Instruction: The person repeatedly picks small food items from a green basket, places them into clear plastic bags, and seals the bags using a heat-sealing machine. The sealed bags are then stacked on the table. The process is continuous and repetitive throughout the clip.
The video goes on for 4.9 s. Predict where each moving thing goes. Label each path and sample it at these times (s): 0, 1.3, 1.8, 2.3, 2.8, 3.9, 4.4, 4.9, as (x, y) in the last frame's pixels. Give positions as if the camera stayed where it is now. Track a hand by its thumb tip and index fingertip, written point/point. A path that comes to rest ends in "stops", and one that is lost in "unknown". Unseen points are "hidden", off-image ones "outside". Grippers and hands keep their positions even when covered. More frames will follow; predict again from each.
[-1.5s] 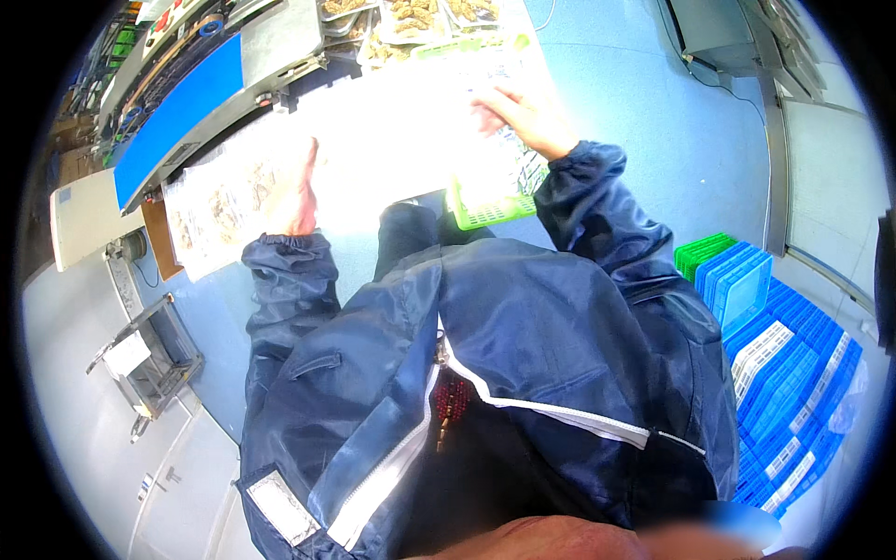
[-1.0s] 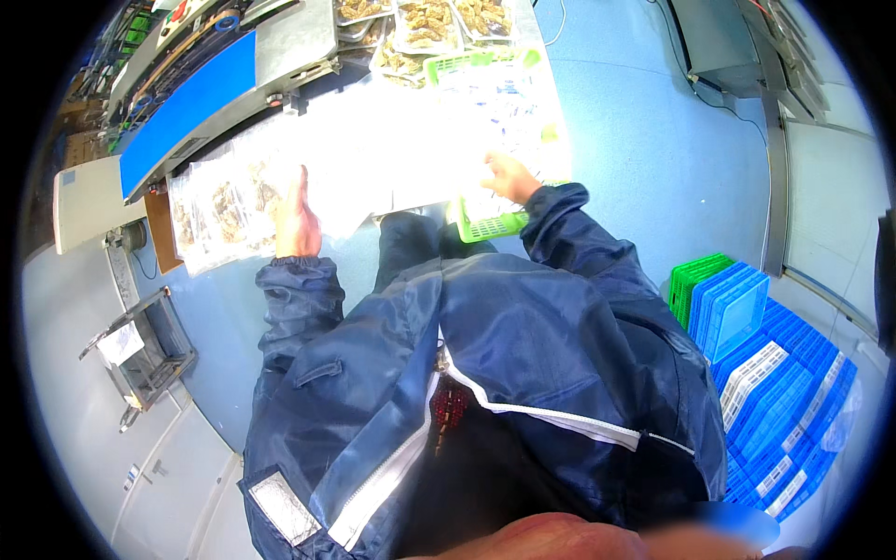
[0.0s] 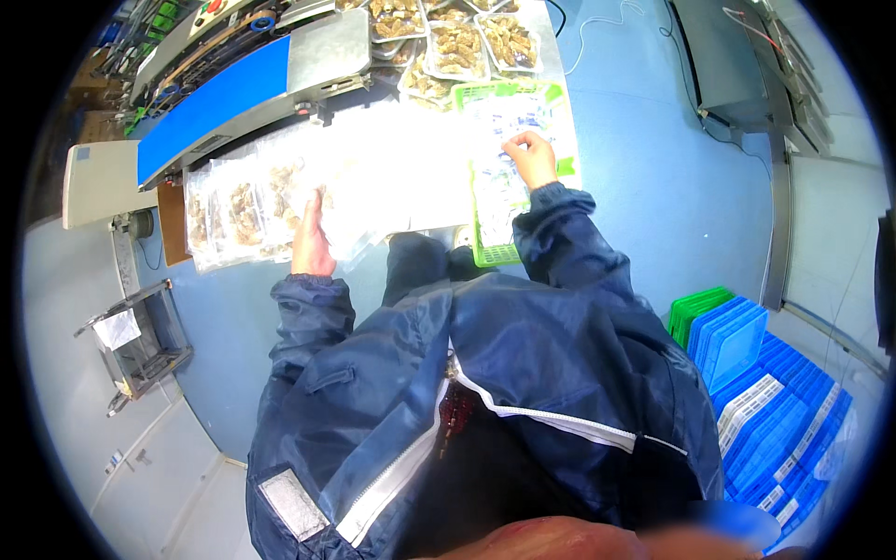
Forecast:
bagged tray of dried mushrooms: (356, 190) (256, 194) (258, 190) (244, 196) stops
clear plastic bag: hidden hidden (385, 163) (391, 158) (384, 157) (281, 118) (252, 137) (278, 148)
left hand: (316, 191)/(334, 182) (237, 225)/(239, 230) (251, 219)/(224, 243) (361, 191)/(321, 165) (370, 189)/(347, 163) (282, 145)/(260, 130) (221, 137)/(199, 125) (237, 142)/(244, 131)
right hand: (504, 146)/(509, 145) (412, 128)/(413, 116) (414, 116)/(418, 113) (414, 120)/(421, 115) (412, 117)/(422, 112) (266, 136)/(261, 126) (253, 137)/(246, 126) outside

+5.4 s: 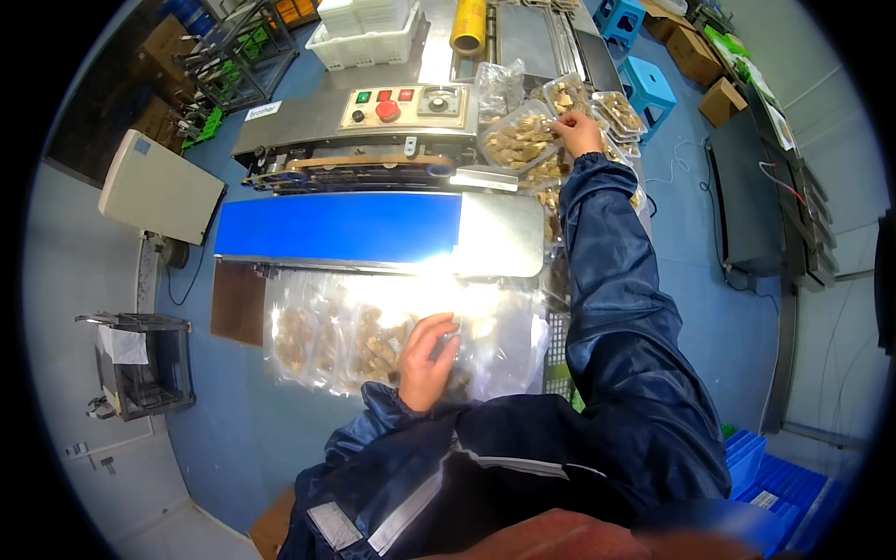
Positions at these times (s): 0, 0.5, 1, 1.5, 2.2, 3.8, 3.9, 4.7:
clear tray of dried mushrooms: (519, 139) (566, 144) (558, 388) (586, 381) (574, 384) (471, 393) (470, 393) (520, 425)
clear plastic bag: (469, 336) (514, 357) (563, 349) (542, 359) (552, 358) (486, 385) (484, 385) (519, 419)
small blue and white sachet: hidden hidden hidden hidden hidden (617, 355) (612, 357) (570, 404)
left hand: (455, 340)/(453, 328) (494, 351)/(491, 339) (552, 367)/(544, 353) (551, 392)/(555, 376) (549, 395)/(549, 387) (454, 404)/(461, 392) (454, 404)/(461, 392) (480, 430)/(491, 414)
right hand: (551, 124)/(561, 127) (604, 155)/(603, 160) (609, 406)/(605, 405) (620, 404)/(616, 399) (594, 408)/(597, 410) (608, 365)/(615, 359) (607, 364)/(613, 360) (576, 406)/(573, 395)

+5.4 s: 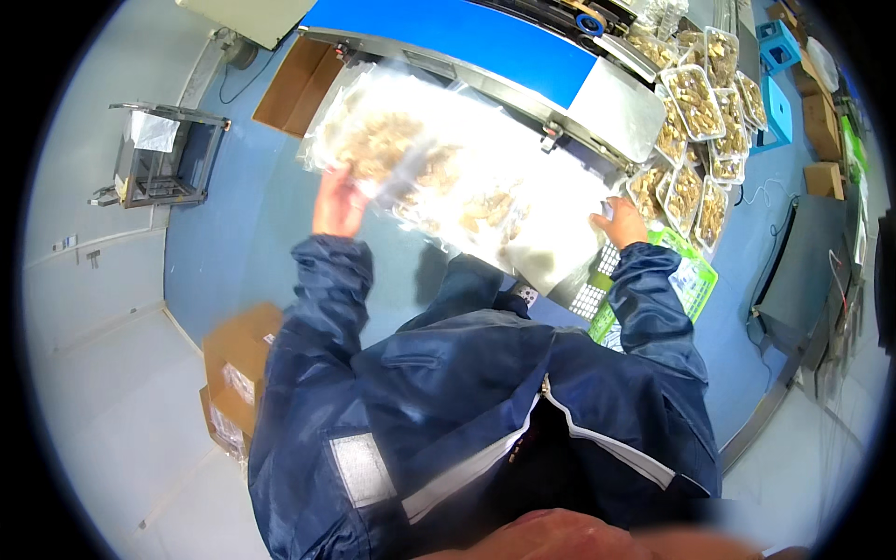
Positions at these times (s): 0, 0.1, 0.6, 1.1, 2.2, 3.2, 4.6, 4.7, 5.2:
clear tray of dried mushrooms: (375, 144) (342, 135) (343, 133) (357, 123) stops
clear plastic bag: (378, 134) (348, 126) (348, 125) (362, 116) stops
clear tray of dried mushrooms: (694, 101) (694, 101) (694, 101) (694, 101) (694, 101) (621, 286) (610, 307) (616, 308) (620, 267)
clear plastic bag: (563, 217) (563, 217) (568, 225) (585, 241) (580, 238) (589, 218) (604, 256) (614, 266) (621, 258)
left hand: (349, 168)/(355, 154) (329, 154)/(326, 146) (330, 162)/(310, 170) (552, 244)/(551, 227) (563, 258)/(569, 242) (578, 253)/(580, 236) (590, 289)/(592, 284) (603, 300)/(609, 293) (619, 335)/(626, 325)
right hand: (597, 213)/(610, 201) (584, 217)/(602, 199) (608, 218)/(611, 222) (607, 254)/(614, 259) (603, 270)/(598, 272) (678, 302)/(660, 283) (622, 330)/(618, 333) (626, 326)/(622, 330) (627, 304)/(621, 295)

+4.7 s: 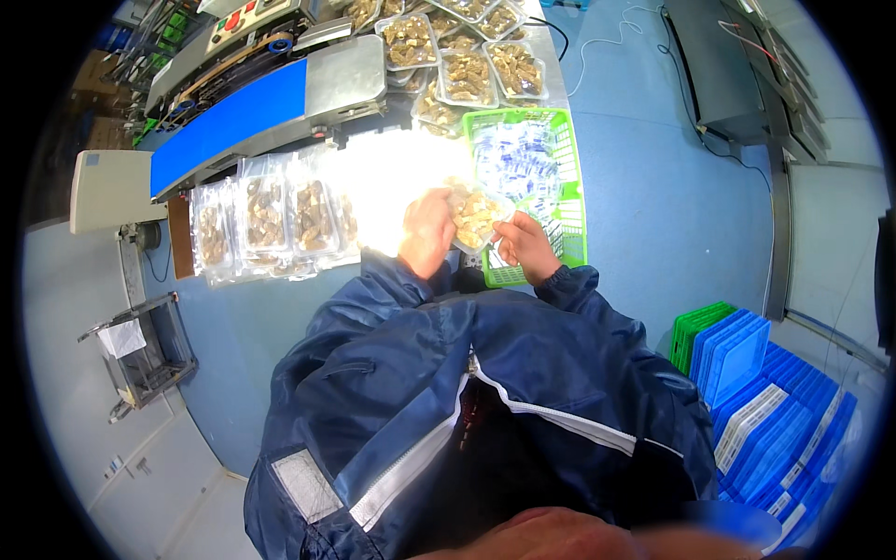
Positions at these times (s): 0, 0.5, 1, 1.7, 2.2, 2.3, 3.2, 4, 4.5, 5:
clear tray of dried mushrooms: (476, 217) (432, 180) (410, 253) (377, 235) (379, 235) (375, 233) (430, 239) (267, 226) (235, 216) (235, 216)
clear plastic bag: (434, 185) (423, 174) (410, 238) (389, 226) (389, 222) (386, 221) (430, 223) (267, 215) (234, 208) (234, 208)
small blue and white sachet: hidden hidden hidden hidden (498, 169) (510, 168) (485, 197) hidden hidden hidden
left hand: (449, 219)/(448, 210) (470, 237)/(471, 224) (366, 232)/(387, 239) (336, 224)/(349, 219) (332, 229)/(344, 220) (331, 225)/(345, 219) (371, 232)/(394, 219) (277, 271)/(266, 253) (235, 268)/(232, 274) (265, 231)/(235, 221)
right hand: (498, 226)/(500, 231) (473, 206)/(467, 202) (469, 244)/(469, 238) (510, 225)/(516, 207) (490, 174)/(501, 178) (501, 173)/(511, 182) (487, 216)/(479, 185) (444, 83)/(439, 83) (420, 198)/(426, 157) (425, 168)/(431, 152)

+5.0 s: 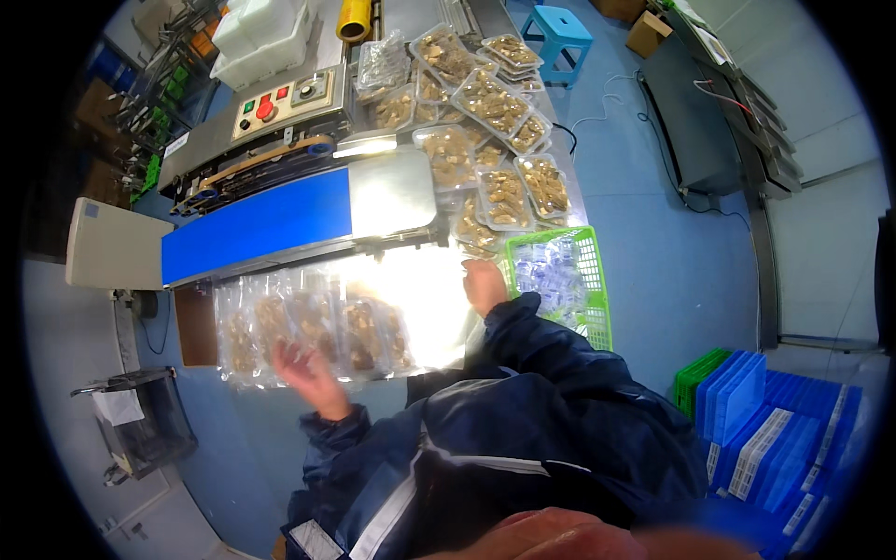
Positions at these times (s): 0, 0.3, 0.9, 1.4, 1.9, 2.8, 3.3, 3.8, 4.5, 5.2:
clear tray of dried mushrooms: (445, 56) (445, 56) (445, 56) (445, 56) (445, 56) (418, 37) (487, 351) (518, 328) (498, 301) (459, 338)
clear plastic bag: (431, 301) (429, 298) (504, 338) (475, 315) (454, 317) (435, 294) (474, 308) (471, 301) (502, 296) (467, 333)
left hand: (317, 354)/(282, 341) (427, 351)/(402, 321) (500, 355)/(495, 351) (464, 345)/(466, 342) (414, 334)/(411, 333) (423, 315)/(423, 306) (445, 304)/(438, 295) (488, 344)/(484, 331) (555, 361)/(560, 355) (425, 325)/(426, 311)
right hand: (461, 283)/(465, 267) (455, 266)/(464, 262) (562, 372)/(561, 369) (509, 344)/(515, 342) (487, 286)/(484, 284) (447, 24)/(452, 17) (544, 328)/(539, 334) (553, 341)/(554, 342) (550, 329)/(543, 322) (564, 322)/(556, 299)

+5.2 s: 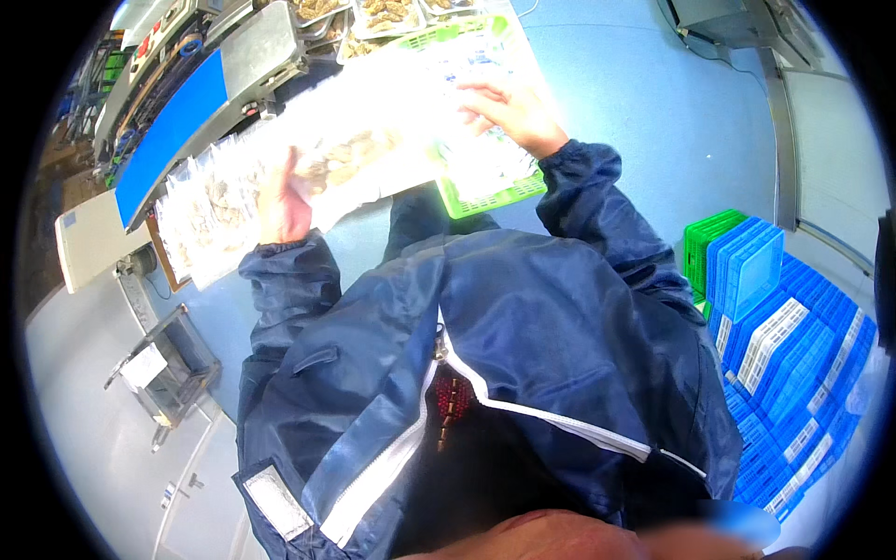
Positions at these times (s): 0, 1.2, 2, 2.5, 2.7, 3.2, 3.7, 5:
clear tray of dried mushrooms: (343, 161) (301, 176) (336, 183) (355, 165) (328, 179) (206, 232) (189, 237) (143, 263)
clear plastic bag: (357, 154) (313, 165) (336, 168) (343, 152) (318, 167) (204, 222) (188, 228) (140, 253)
clear plastic bag: hidden hidden hidden hidden hidden (331, 143) (331, 143) (359, 139)
small blue and white sachet: hidden (433, 87) (394, 98) hidden hidden hidden hidden hidden
left hand: (286, 154)/(298, 141) (250, 182)/(262, 172) (284, 186)/(300, 165) (308, 182)/(335, 152) (294, 199)/(321, 167) (194, 268)/(199, 249) (198, 243)/(191, 263) (256, 151)/(259, 155)
right hand: (469, 119)/(462, 96) (434, 104)/(427, 85) (399, 117)/(392, 103) (391, 126)/(375, 111) (343, 120)/(332, 110) (358, 145)/(343, 109) (353, 126)/(347, 104) (486, 107)/(460, 135)

